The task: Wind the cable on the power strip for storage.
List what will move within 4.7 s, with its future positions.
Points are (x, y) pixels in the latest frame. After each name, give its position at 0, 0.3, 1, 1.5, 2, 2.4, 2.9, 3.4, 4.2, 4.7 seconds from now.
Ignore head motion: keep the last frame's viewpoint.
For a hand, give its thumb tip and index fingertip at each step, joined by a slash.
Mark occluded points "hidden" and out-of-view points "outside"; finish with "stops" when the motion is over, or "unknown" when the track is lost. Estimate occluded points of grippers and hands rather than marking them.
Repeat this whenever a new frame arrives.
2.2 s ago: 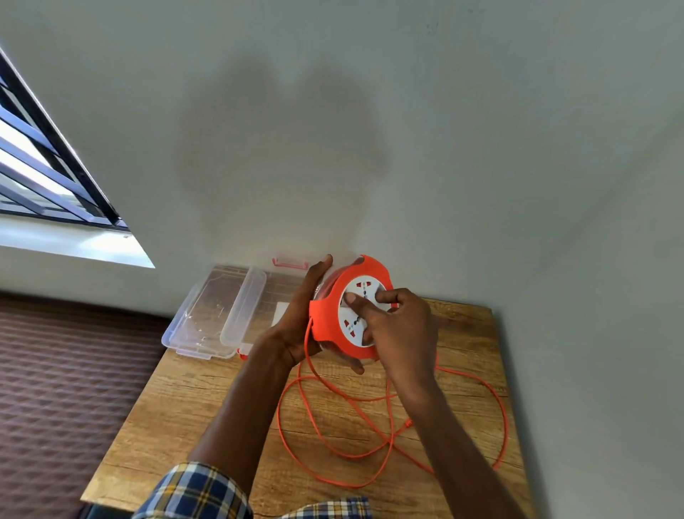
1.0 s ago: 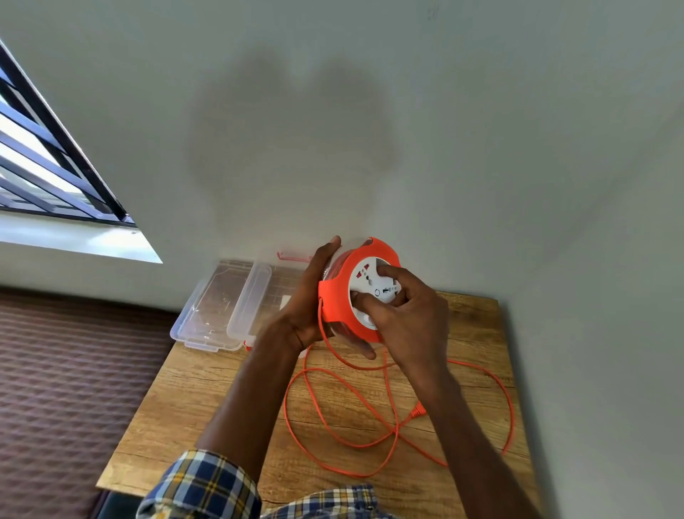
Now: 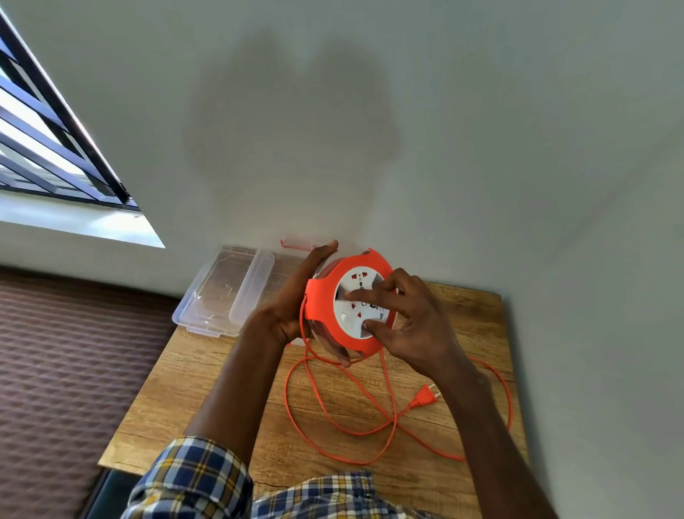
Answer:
orange and white power strip reel with cable: (352, 303) (359, 288) (348, 293) (359, 286) (352, 293) (356, 294) (348, 294) (353, 299) (349, 291) (352, 296)
left hand: (340, 246)/(373, 272) (340, 238)/(379, 260) (333, 239)/(370, 263) (340, 235)/(379, 261) (337, 237)/(374, 262) (341, 236)/(374, 262) (334, 236)/(369, 259) (339, 237)/(371, 264) (335, 233)/(370, 258) (340, 238)/(373, 264)
right hand: (360, 324)/(353, 287) (354, 288)/(375, 258) (371, 310)/(341, 279) (361, 281)/(378, 257) (375, 311)/(348, 282) (348, 304)/(369, 260) (381, 300)/(366, 268) (373, 318)/(347, 287) (382, 311)/(352, 277) (363, 317)/(351, 277)

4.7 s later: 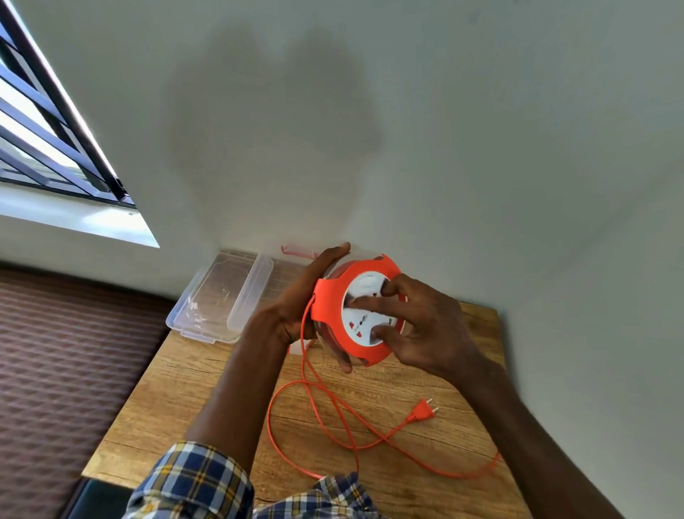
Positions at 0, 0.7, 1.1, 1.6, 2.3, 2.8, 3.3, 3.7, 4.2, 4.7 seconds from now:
orange and white power strip reel with cable: (359, 309) (362, 301) (358, 306) (357, 298) (357, 314) (360, 312) (364, 310) (377, 307) (364, 300) (371, 306)
left hand: (349, 250)/(381, 278) (348, 245)/(382, 272) (348, 245)/(378, 274) (342, 240)/(375, 265) (347, 248)/(374, 272) unknown
right hand: (369, 331)/(359, 290) (389, 326)/(358, 301) (368, 329)/(360, 282) (367, 320)/(372, 274) (382, 343)/(345, 313) unknown

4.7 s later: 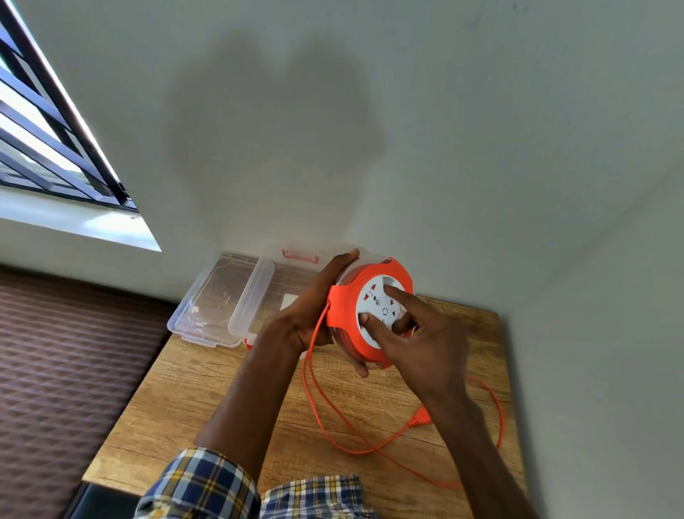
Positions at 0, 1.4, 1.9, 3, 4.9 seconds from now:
left hand: (360, 255)/(392, 281) (358, 249)/(391, 274) (376, 253)/(407, 280) (365, 252)/(399, 280) (369, 250)/(395, 278)
right hand: (368, 314)/(391, 280) (372, 333)/(388, 279) (387, 292)/(408, 294) (377, 338)/(391, 287) (389, 319)/(397, 284)

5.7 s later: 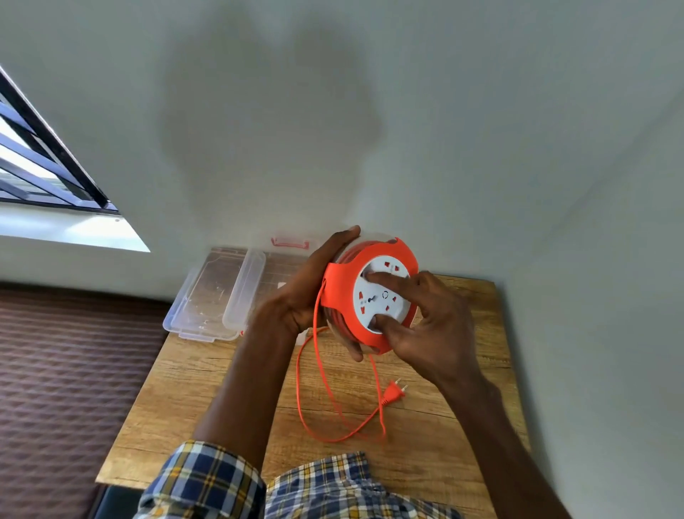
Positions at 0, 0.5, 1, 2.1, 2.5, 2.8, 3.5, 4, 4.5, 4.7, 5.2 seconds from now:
orange and white power strip reel with cable: (371, 294) (370, 283) (386, 272) (391, 279) (381, 276) (380, 279) (379, 287) (375, 295) (379, 280) (383, 279) (367, 284)
left hand: (356, 233)/(392, 258) (346, 226)/(391, 246) (376, 226)/(403, 232) unknown
right hand: (370, 320)/(378, 267) (373, 308)/(380, 259) (388, 287)/(409, 250) (394, 285)/(409, 260) (398, 281)/(410, 254) unknown

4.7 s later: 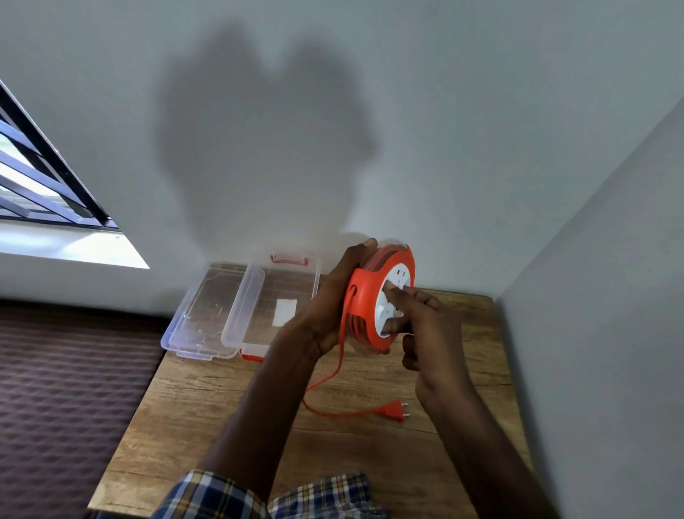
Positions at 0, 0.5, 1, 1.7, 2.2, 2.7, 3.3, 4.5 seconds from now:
orange and white power strip reel with cable: (381, 297) (365, 303) (365, 302) (374, 307) (363, 306) (378, 307) (362, 305) (376, 304)
left hand: (366, 245)/(394, 263) (348, 244)/(393, 268) (347, 244)/(389, 269) (355, 247)/(394, 268) (345, 244)/(388, 270) (366, 247)/(396, 273) (346, 243)/(388, 271) (367, 244)/(402, 272)
right hand: (393, 282)/(400, 282) (395, 326)/(381, 287) (369, 326)/(376, 276) (370, 298)/(397, 275) (377, 329)/(370, 289) (370, 309)/(398, 275) (382, 323)/(374, 284) (376, 291)/(402, 278)

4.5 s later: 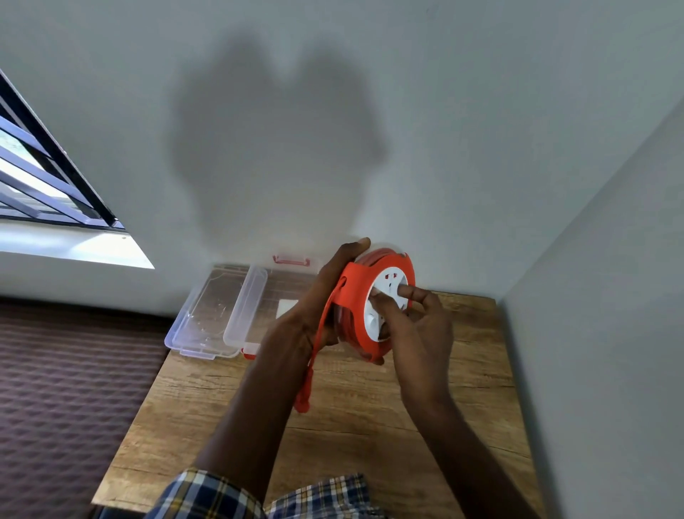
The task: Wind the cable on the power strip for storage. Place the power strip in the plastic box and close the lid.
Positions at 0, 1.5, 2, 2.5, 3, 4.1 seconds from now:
orange and white power strip reel with cable: (375, 304) (370, 299) (389, 311) (373, 312) (309, 328) (263, 309)
left hand: (366, 244)/(400, 272) (347, 248)/(384, 262) (350, 269)/(374, 279) (350, 302)/(352, 297) (272, 327)/(283, 331) (242, 306)/(240, 292)
right hand: (375, 291)/(401, 278) (385, 295)/(401, 274) (425, 306)/(413, 309) (397, 318)/(396, 311) (340, 322)/(334, 320) (288, 294)/(304, 263)

